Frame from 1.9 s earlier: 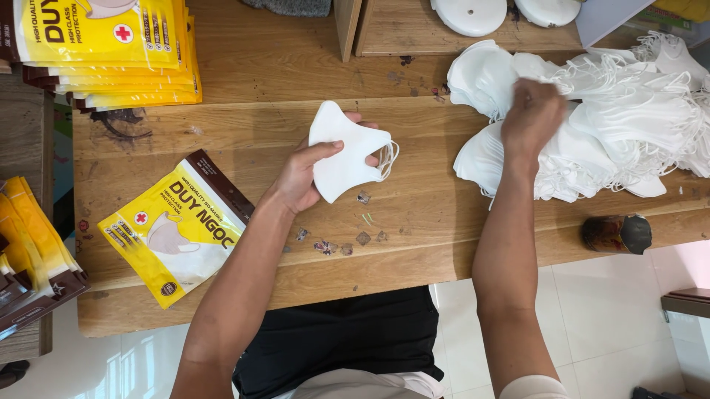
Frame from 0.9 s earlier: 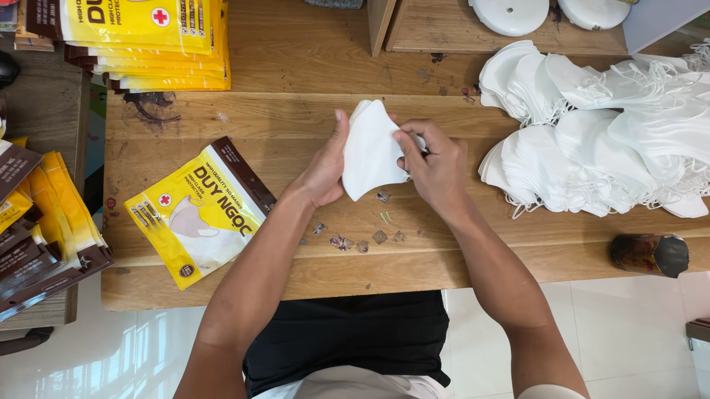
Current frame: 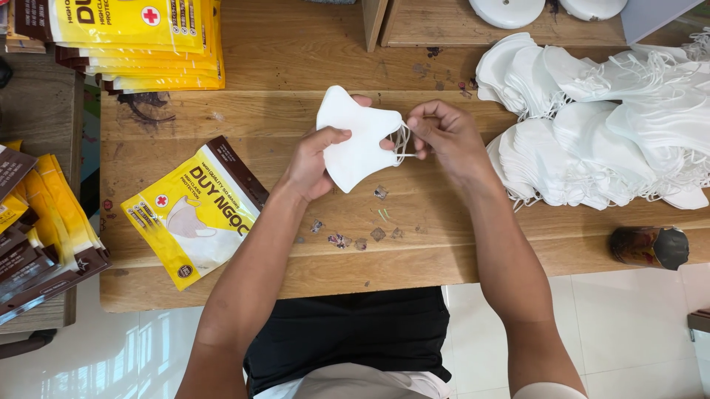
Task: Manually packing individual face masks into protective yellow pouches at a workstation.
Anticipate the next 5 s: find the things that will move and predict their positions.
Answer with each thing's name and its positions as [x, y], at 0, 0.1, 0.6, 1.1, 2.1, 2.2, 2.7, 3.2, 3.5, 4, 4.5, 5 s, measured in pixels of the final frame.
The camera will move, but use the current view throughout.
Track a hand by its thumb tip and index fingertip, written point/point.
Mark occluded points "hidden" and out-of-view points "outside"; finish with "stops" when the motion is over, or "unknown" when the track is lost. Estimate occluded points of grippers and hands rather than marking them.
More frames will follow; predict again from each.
stack of white face masks: [355, 140] [352, 138] [352, 137] [357, 139] [358, 141] [359, 141] [349, 135] [359, 142] [365, 148] [376, 156] [380, 157] [352, 137]
left hand: [359, 123]/[366, 107] [355, 121]/[364, 105] [351, 115]/[366, 104] [356, 115]/[367, 110] [363, 120]/[368, 112] [363, 120]/[369, 112] [352, 110]/[361, 103] [368, 143]/[374, 110] [376, 181]/[388, 128] [373, 183]/[401, 133] [373, 177]/[406, 138] [367, 127]/[372, 102]
right hand: [409, 120]/[409, 117] [406, 123]/[406, 117] [393, 129]/[403, 122] [387, 132]/[395, 136] [386, 135]/[386, 122] [389, 136]/[388, 133] [406, 130]/[406, 113] [391, 129]/[384, 107] [392, 132]/[389, 116] [394, 131]/[391, 121] [396, 129]/[393, 121] [403, 130]/[402, 110]

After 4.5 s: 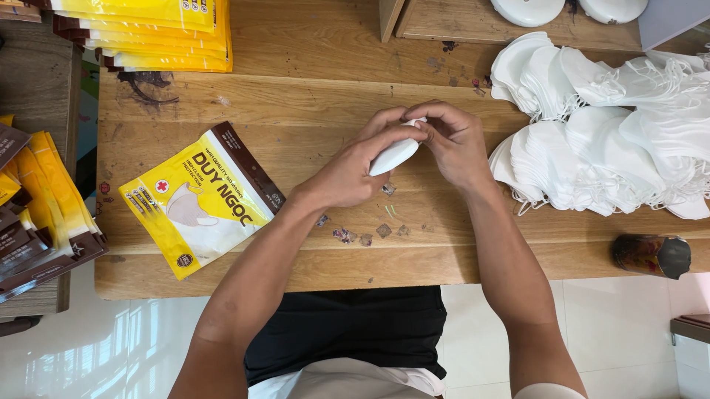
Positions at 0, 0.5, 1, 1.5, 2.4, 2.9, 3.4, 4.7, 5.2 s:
stack of white face masks: [394, 153] [368, 131] [370, 130] [368, 132] [371, 135] [377, 157] [376, 139] [382, 153] [387, 169]
white face mask: hidden hidden [580, 75] [581, 77] [376, 165] [379, 167] hidden hidden hidden
left hand: [386, 173]/[425, 135] [387, 121]/[391, 94] [369, 125]/[382, 92] [369, 125]/[386, 97] [369, 102]/[402, 124] [385, 124]/[407, 132] [389, 138]/[393, 112] [395, 176]/[406, 125] [403, 161]/[416, 148]
right hand: [412, 124]/[409, 116] [420, 126]/[419, 105] [573, 80]/[597, 68] [568, 89]/[573, 85] [385, 127]/[394, 111] [380, 118]/[405, 99] [413, 117]/[416, 92] [396, 129]/[395, 101] [399, 132]/[394, 119]

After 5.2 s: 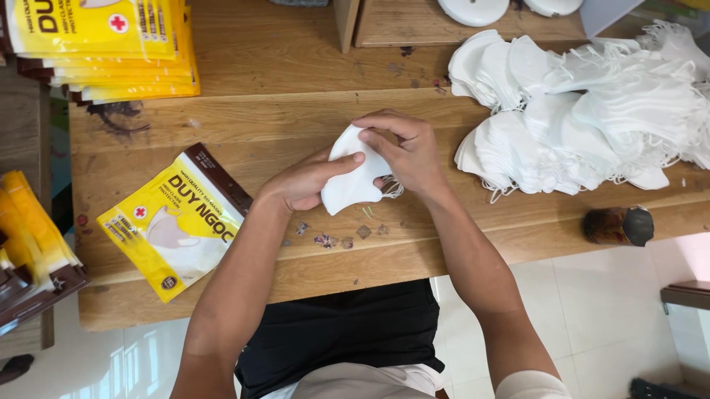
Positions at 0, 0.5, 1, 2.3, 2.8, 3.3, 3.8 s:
stack of white face masks: [354, 172] [350, 161] [336, 145] [342, 166] [333, 144] [321, 135] [327, 141]
white face mask: hidden [531, 63] [531, 70] [339, 173] hidden hidden hidden
left hand: [368, 162]/[381, 150] [356, 144]/[371, 135] [337, 154]/[351, 117] [358, 152]/[372, 137] [342, 131]/[349, 116] [322, 113]/[340, 100] [332, 138]/[348, 105]
right hand: [360, 135]/[353, 124] [408, 97]/[412, 69] [528, 83]/[524, 80] [340, 130]/[354, 104] [357, 134]/[350, 105] [384, 131]/[371, 98] [371, 114]/[366, 100]

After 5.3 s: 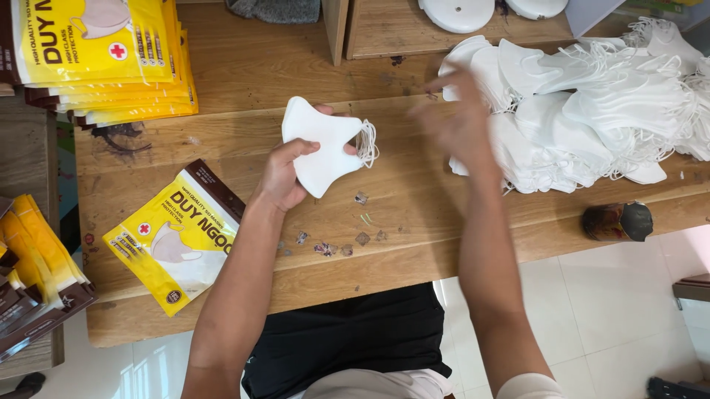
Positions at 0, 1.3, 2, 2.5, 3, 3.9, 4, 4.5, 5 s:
stack of white face masks: [321, 145] [324, 152] [320, 150] [322, 150] [326, 160] [334, 158] [329, 155] [314, 146] [320, 152]
white face mask: [521, 69] [500, 68] [447, 102] [389, 147] [331, 169] hidden hidden hidden hidden
left hand: [326, 149]/[336, 114] [326, 155]/[339, 122] [325, 154]/[336, 119] [332, 147]/[339, 117] [318, 126]/[357, 134] [342, 150]/[347, 130] [337, 146]/[341, 127] [318, 144]/[328, 113] [311, 155]/[334, 111]
right hand: [416, 113]/[430, 91] [509, 90]/[515, 63] [484, 72]/[483, 73] [412, 108]/[412, 118] [347, 150]/[351, 145] [374, 169]/[365, 137] [382, 164]/[370, 136] [376, 134]/[375, 100] [377, 131]/[364, 120]

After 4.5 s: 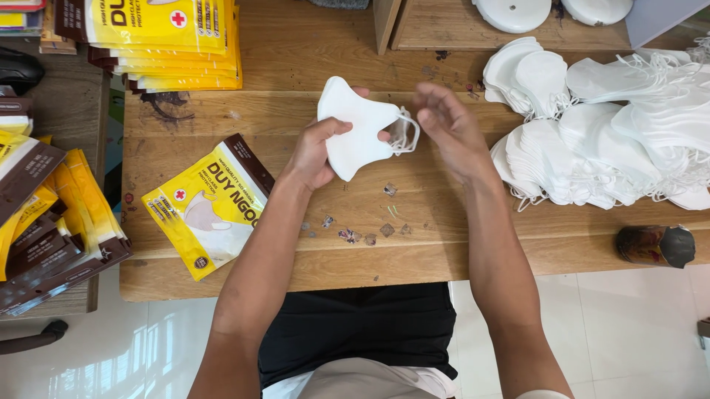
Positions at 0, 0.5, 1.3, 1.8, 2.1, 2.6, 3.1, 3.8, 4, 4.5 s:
stack of white face masks: [353, 127] [357, 134] [351, 126] [355, 132] [361, 137] stops
white face mask: [541, 78] [541, 78] [541, 78] [541, 78] [540, 74] [570, 65] [471, 99] [369, 147] [368, 147] hidden
left hand: [358, 125]/[370, 95] [351, 134]/[379, 93] [349, 126]/[363, 90] [352, 134]/[376, 94] [354, 140]/[381, 98] [355, 140]/[384, 98] [360, 133]/[384, 100] [345, 107]/[397, 110] [360, 119]/[395, 112] [366, 161]/[389, 104]
right hand: [415, 122]/[418, 88] [416, 120]/[403, 108] [463, 92]/[471, 79] [519, 95]/[546, 78] [528, 94]/[540, 80] [584, 73]/[581, 60] [495, 92]/[503, 79] [387, 136]/[392, 120] [386, 135]/[392, 121] [416, 153]/[406, 125]

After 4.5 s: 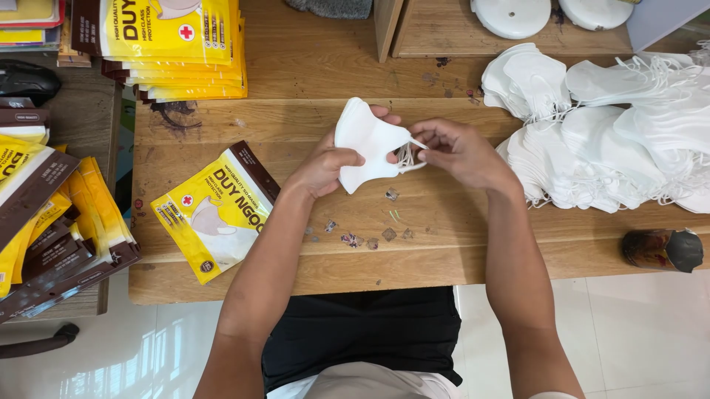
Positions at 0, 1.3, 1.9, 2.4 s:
stack of white face masks: [367, 144] [379, 131] [368, 124] [381, 133]
left hand: [368, 167]/[390, 111] [373, 143]/[379, 123] [365, 125]/[362, 117] [376, 132]/[370, 123]
right hand: [417, 159]/[408, 131] [394, 144]/[400, 141] [413, 131]/[417, 103] [394, 142]/[394, 126]

